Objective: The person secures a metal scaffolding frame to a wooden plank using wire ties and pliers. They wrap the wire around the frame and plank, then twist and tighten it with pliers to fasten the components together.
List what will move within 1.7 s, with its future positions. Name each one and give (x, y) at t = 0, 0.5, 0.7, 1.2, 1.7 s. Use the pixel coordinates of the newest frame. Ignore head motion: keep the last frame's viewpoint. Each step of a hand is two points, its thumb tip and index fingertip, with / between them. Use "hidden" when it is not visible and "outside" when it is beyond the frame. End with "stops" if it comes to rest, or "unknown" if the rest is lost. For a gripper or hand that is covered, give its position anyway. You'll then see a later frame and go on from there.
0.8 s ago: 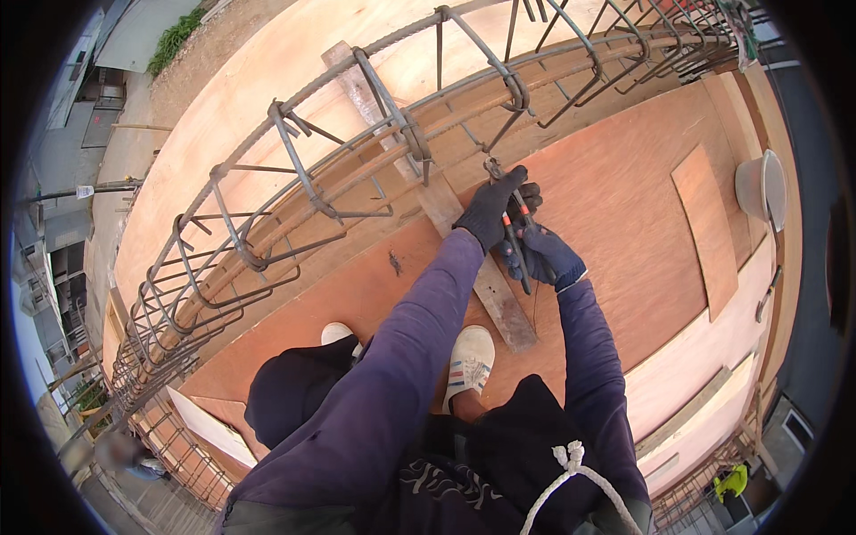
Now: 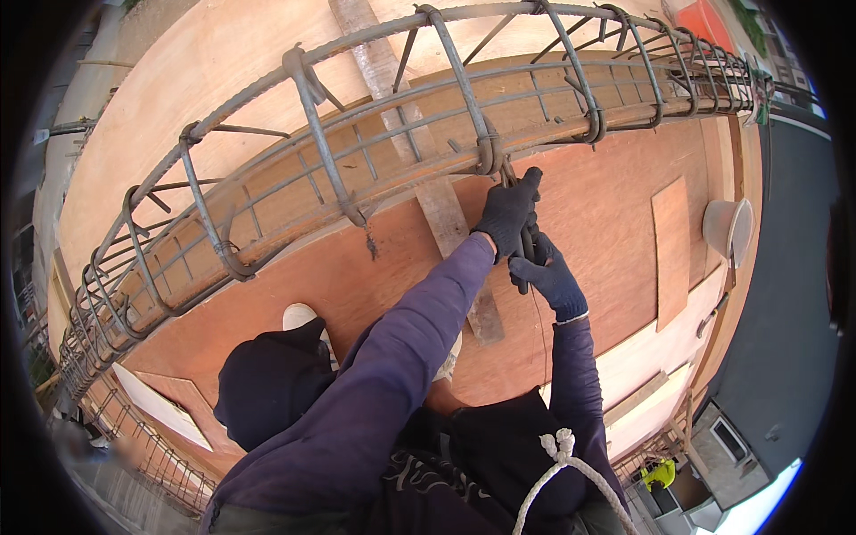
metal pliers with black and orange handles: (519, 222) (525, 233) (536, 252) (516, 225) (504, 260)
thin tie wire: (538, 310) (532, 305) (531, 303) (527, 298) (492, 344)
left hand: (537, 170)/(538, 195) (536, 178)/(538, 201) (530, 172)/(532, 192) (543, 176)/(534, 197) (508, 221)/(516, 236)
right hand: (507, 260)/(511, 241) (518, 264)/(509, 260) (515, 257)/(535, 229) (515, 250)/(525, 244) (504, 292)/(481, 296)

